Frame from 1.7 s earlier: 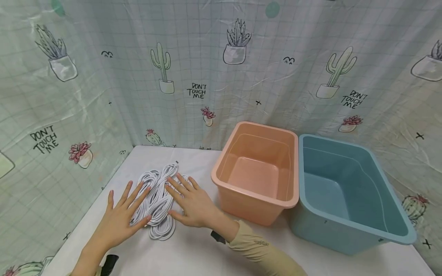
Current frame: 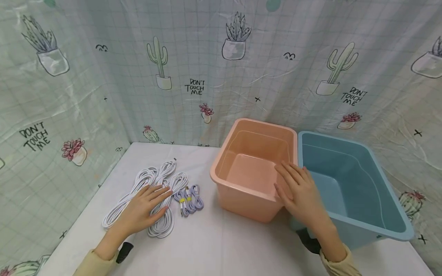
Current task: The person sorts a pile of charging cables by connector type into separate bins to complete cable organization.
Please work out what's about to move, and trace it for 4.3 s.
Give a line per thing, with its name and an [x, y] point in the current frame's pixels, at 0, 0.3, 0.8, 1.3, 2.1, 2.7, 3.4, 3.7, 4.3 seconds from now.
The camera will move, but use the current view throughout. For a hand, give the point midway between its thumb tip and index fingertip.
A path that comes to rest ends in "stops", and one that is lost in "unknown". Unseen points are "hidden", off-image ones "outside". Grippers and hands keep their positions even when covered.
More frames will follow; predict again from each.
left hand: [169, 200] [170, 200] [170, 197] [168, 191] [173, 181] [184, 179] stops
right hand: [275, 176] [311, 179] [360, 184] [378, 189] [376, 192] stops

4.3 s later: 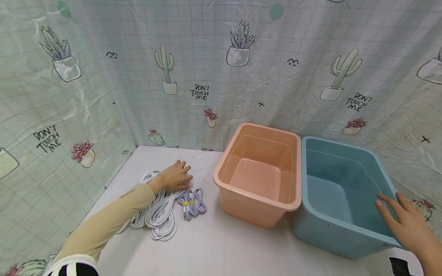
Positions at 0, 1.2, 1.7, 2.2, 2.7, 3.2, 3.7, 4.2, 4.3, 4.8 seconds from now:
white coiled cable: [169, 199] [171, 193] [172, 189] [178, 178] [179, 171] [179, 163] [184, 148] [205, 140] [210, 138] [242, 146]
left hand: [188, 184] [185, 172] [182, 169] [182, 162] [181, 151] [185, 141] [192, 127] [216, 117] [223, 116] [255, 122]

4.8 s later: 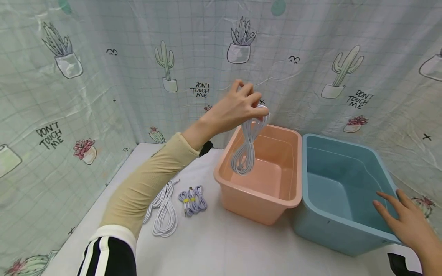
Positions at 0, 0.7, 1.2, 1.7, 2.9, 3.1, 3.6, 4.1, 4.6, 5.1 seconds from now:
white coiled cable: [249, 141] [262, 156] [262, 162] [267, 176] stops
left hand: [258, 118] [276, 137] [275, 146] [272, 142] [220, 139] [209, 144] [185, 161] [180, 179] [167, 182] [154, 175]
right hand: [379, 197] [380, 199] [380, 198] [379, 198] [378, 198] [379, 198] [364, 197] stops

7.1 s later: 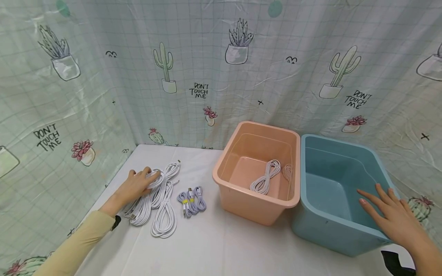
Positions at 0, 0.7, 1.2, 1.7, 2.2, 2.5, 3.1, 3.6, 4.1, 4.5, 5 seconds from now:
white coiled cable: [141, 192] [152, 181] [166, 169] [184, 156] [208, 145] [220, 142] [250, 142] [262, 152] [265, 157] [264, 159] [261, 165]
left hand: [154, 182] [166, 170] [178, 164] [195, 153] [222, 145] [236, 144] [270, 150] [277, 159] [278, 165] [276, 170] [275, 174]

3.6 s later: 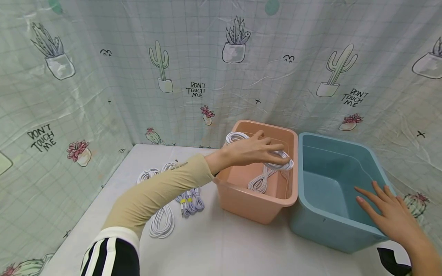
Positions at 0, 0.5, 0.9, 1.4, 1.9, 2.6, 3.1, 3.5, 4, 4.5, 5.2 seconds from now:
white coiled cable: [260, 151] [263, 155] [261, 158] [259, 164] [259, 178] stops
left hand: [275, 158] [275, 164] [273, 169] [273, 173] [266, 167] [241, 151] [214, 152] [191, 159] [170, 165] [153, 175] [146, 183]

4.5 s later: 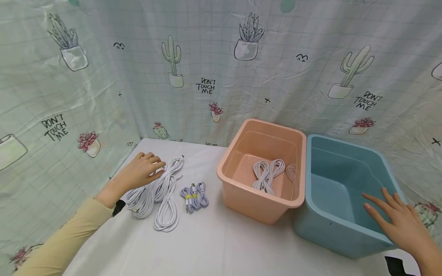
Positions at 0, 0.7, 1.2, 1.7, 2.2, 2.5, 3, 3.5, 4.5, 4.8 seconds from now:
white coiled cable: [150, 192] [150, 192] [150, 192] [150, 192] [149, 191] [149, 192] [149, 190] [151, 185] [169, 168] [178, 156]
left hand: [161, 170] [153, 177] [157, 185] [154, 185] [154, 185] [154, 185] [156, 183] [157, 178] [174, 161] [182, 152]

